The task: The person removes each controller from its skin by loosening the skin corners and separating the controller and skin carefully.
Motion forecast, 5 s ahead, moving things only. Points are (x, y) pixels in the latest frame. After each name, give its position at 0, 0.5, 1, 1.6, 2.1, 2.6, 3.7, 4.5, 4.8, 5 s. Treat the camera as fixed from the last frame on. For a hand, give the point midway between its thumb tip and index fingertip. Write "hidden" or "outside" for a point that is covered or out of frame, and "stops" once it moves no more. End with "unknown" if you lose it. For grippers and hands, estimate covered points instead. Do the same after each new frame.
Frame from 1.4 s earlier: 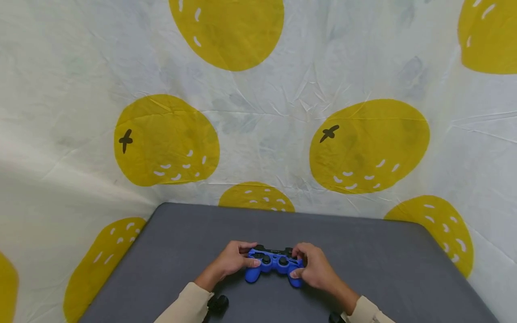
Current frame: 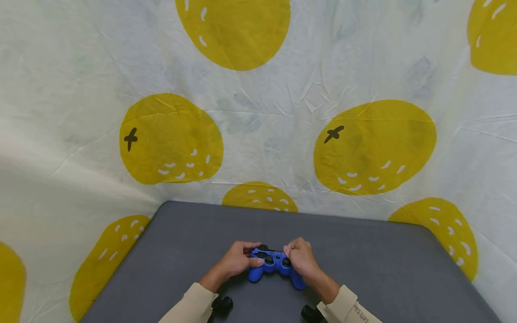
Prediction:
blue silicone controller skin: (275, 265) (277, 265) (277, 265) (277, 264) (275, 266) (274, 266) (268, 267) (264, 264) (276, 265) (278, 265)
black game controller: (273, 253) (276, 253) (276, 253) (276, 253) (266, 250) (265, 250) (263, 249) (270, 252) (276, 253) (278, 254)
right hand: (294, 257) (288, 265) (285, 265) (287, 253) (274, 256) (277, 258) (269, 262) (269, 252) (292, 246) (302, 261)

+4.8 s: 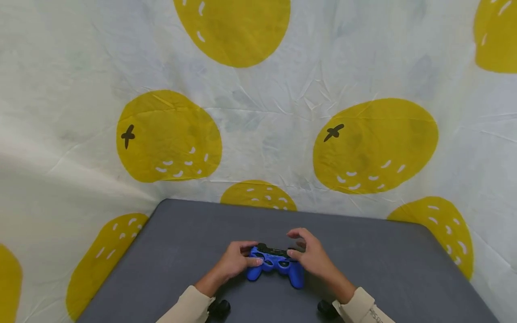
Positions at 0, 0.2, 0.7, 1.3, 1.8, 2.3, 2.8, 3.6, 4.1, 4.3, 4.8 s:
left hand: (265, 254) (266, 256) (265, 256) (262, 259) (263, 266) stops
right hand: (291, 245) (301, 261) (302, 270) (303, 271) (297, 277) (299, 281) (301, 278) (301, 278) (304, 276) (302, 273) (303, 269)

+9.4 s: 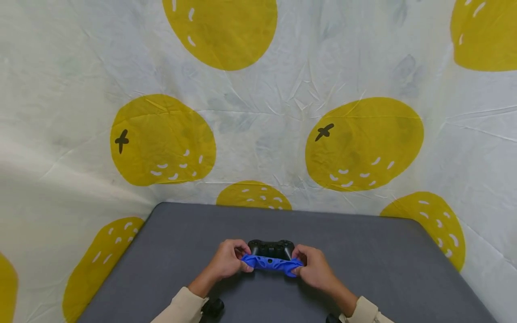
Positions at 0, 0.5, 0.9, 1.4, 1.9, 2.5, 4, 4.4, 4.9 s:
blue silicone controller skin: (271, 264) (266, 269) (268, 267) (273, 267) (275, 269) (274, 270) (277, 272) (277, 266) (271, 254)
left hand: (256, 264) (254, 266) (257, 266) (263, 261) (260, 261) (263, 257) (266, 249) (267, 254) (260, 240)
right hand: (299, 267) (290, 275) (291, 274) (287, 262) (290, 262) (292, 260) (297, 252) (299, 246) (293, 255)

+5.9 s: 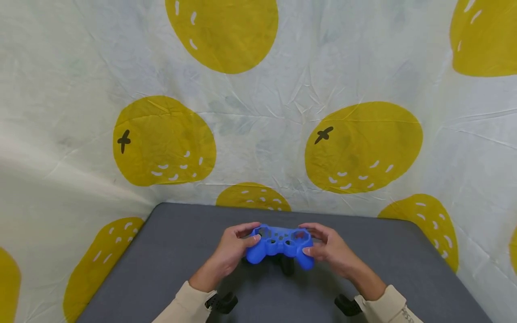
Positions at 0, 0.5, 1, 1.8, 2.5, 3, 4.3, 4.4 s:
blue silicone controller skin: (280, 243) (289, 242) (298, 240) (311, 239) (322, 240) (328, 242) (336, 247) (336, 247)
left hand: (266, 232) (275, 231) (284, 229) (297, 230) (306, 230) (312, 232) (320, 240) (321, 240)
right hand: (305, 238) (315, 238) (323, 236) (335, 234) (345, 235) (351, 237) (357, 242) (358, 242)

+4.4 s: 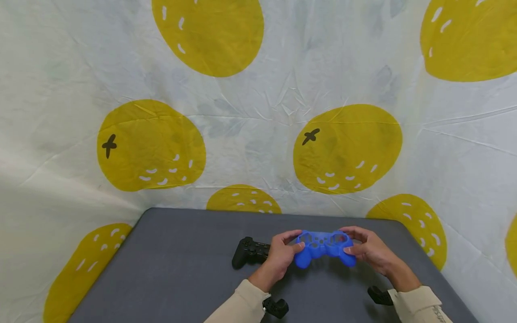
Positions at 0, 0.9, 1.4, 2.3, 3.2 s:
blue silicone controller skin: (325, 246) (327, 252) (327, 253) (327, 259) (329, 259)
left hand: (310, 240) (312, 244) (313, 245) (313, 250) (315, 252)
right hand: (346, 241) (347, 247) (347, 248) (346, 255) (349, 256)

